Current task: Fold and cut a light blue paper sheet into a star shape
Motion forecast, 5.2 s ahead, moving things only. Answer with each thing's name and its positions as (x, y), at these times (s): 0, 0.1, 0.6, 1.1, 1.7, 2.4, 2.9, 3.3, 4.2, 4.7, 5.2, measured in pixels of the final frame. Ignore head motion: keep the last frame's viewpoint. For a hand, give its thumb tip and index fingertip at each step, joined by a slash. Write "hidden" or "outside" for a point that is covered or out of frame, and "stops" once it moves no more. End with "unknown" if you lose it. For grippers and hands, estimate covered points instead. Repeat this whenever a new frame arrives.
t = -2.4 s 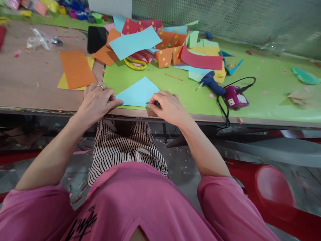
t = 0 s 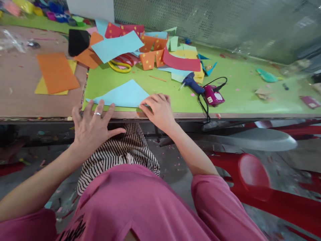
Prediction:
light blue folded paper triangle: (128, 96) (127, 95) (126, 94) (127, 95) (128, 96) (130, 95) (130, 95) (131, 93) stops
left hand: (125, 128)/(114, 104) (127, 128)/(115, 102) (128, 129)/(123, 104) (129, 128)/(122, 104) (130, 128)/(122, 104) (128, 125)/(123, 104) (110, 118)/(94, 93) (151, 127)/(141, 101) (114, 96)/(116, 102) (124, 97)/(122, 100) (123, 98)/(116, 101)
right hand: (141, 105)/(141, 107) (138, 102)/(139, 105) (137, 102)/(139, 105) (148, 103)/(153, 107) (168, 104)/(164, 100) (141, 119)/(145, 105) (153, 118)/(157, 105) (154, 117)/(158, 104) (138, 103)/(139, 100) (138, 99)/(139, 101) (138, 99)/(142, 101)

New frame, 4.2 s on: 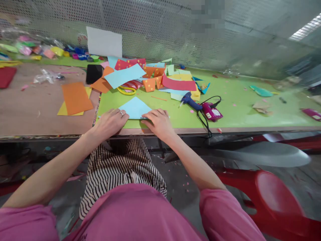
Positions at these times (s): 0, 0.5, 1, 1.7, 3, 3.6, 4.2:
left hand: (120, 115)/(122, 120) (129, 116)/(127, 118) (128, 116)/(122, 119) (110, 107)/(112, 103) (139, 132)/(138, 119) (139, 134)/(137, 118) (130, 131)/(124, 112)
right hand: (141, 120)/(142, 118) (141, 117)/(142, 118) (141, 116)/(145, 119) (141, 116)/(146, 119) (166, 120)/(164, 119) (140, 129)/(141, 118) (140, 128)/(140, 118)

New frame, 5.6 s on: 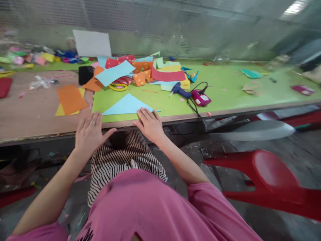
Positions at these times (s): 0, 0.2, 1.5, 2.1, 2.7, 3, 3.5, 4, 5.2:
light blue folded paper triangle: (128, 106) (129, 105) (129, 108) (126, 108) (121, 107) (118, 108) (117, 110) (123, 110) (127, 104)
left hand: (114, 127)/(102, 112) (127, 125)/(120, 111) (102, 116)/(100, 119) (101, 113)/(102, 110) (136, 113)/(135, 115) (138, 114)/(141, 112) (140, 118)/(145, 116) (113, 119)/(116, 119) (127, 128)/(117, 112)
right hand: (134, 121)/(137, 110) (133, 121)/(137, 111) (158, 112)/(159, 115) (156, 112)/(155, 114) (153, 113)/(156, 115) (155, 113)/(155, 114) (150, 121)/(147, 114) (145, 116)/(145, 111) (117, 114)/(115, 109)

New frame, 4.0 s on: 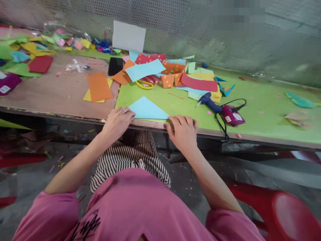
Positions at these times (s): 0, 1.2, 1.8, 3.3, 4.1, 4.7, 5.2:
light blue folded paper triangle: (144, 109) (151, 104) (148, 106) (150, 108) (149, 108) (148, 110) (150, 118)
left hand: (133, 116)/(135, 117) (144, 128)/(138, 110) (143, 129)/(136, 109) (137, 129)/(131, 104) (135, 126)/(122, 106) (149, 126)/(148, 121) (142, 128)/(146, 117)
right hand: (167, 122)/(167, 116) (139, 112)/(136, 106) (142, 121)/(141, 112) (169, 127)/(172, 119) (170, 127)/(173, 118) (160, 134)/(162, 127) (159, 130)/(152, 125)

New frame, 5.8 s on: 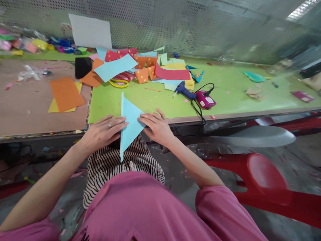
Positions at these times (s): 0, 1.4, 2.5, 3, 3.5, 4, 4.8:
light blue folded paper triangle: (130, 123) (125, 109) (129, 113) (130, 115) (131, 117) (134, 105) (135, 101)
left hand: (120, 132)/(128, 126) (120, 110)/(116, 102) (124, 105)/(123, 92) (127, 104)/(127, 90) (128, 105)/(127, 87) (131, 90)/(128, 94) (130, 91)/(122, 91)
right hand: (143, 126)/(137, 120) (137, 109)/(143, 114) (133, 106)/(135, 101) (127, 97)/(127, 94) (127, 96)/(129, 91) (128, 77)/(128, 81) (126, 85)/(129, 93)

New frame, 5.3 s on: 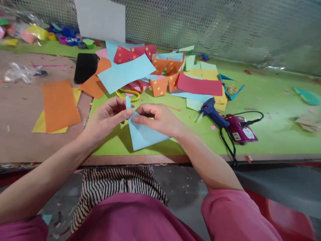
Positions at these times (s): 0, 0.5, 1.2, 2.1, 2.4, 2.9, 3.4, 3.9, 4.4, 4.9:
light blue folded paper triangle: (142, 133) (142, 131) (128, 104) (115, 96) (115, 95) (114, 89) (113, 92) (117, 89) (141, 84) (134, 125)
left hand: (137, 109)/(128, 109) (138, 109)/(130, 112) (123, 96)/(125, 102) (134, 114)/(129, 117) (132, 112)/(127, 114) (133, 107)/(130, 111) (132, 108)/(131, 113) (134, 109)/(131, 112) (119, 94)/(128, 93) (122, 125)/(128, 109)
right hand: (127, 118)/(139, 121) (127, 114)/(140, 120) (137, 111)/(153, 113) (142, 111)/(153, 112) (151, 107)/(156, 108) (125, 109)/(131, 117) (162, 79)/(160, 102) (149, 96)/(155, 104) (166, 105)/(165, 111) (150, 120)/(153, 121)

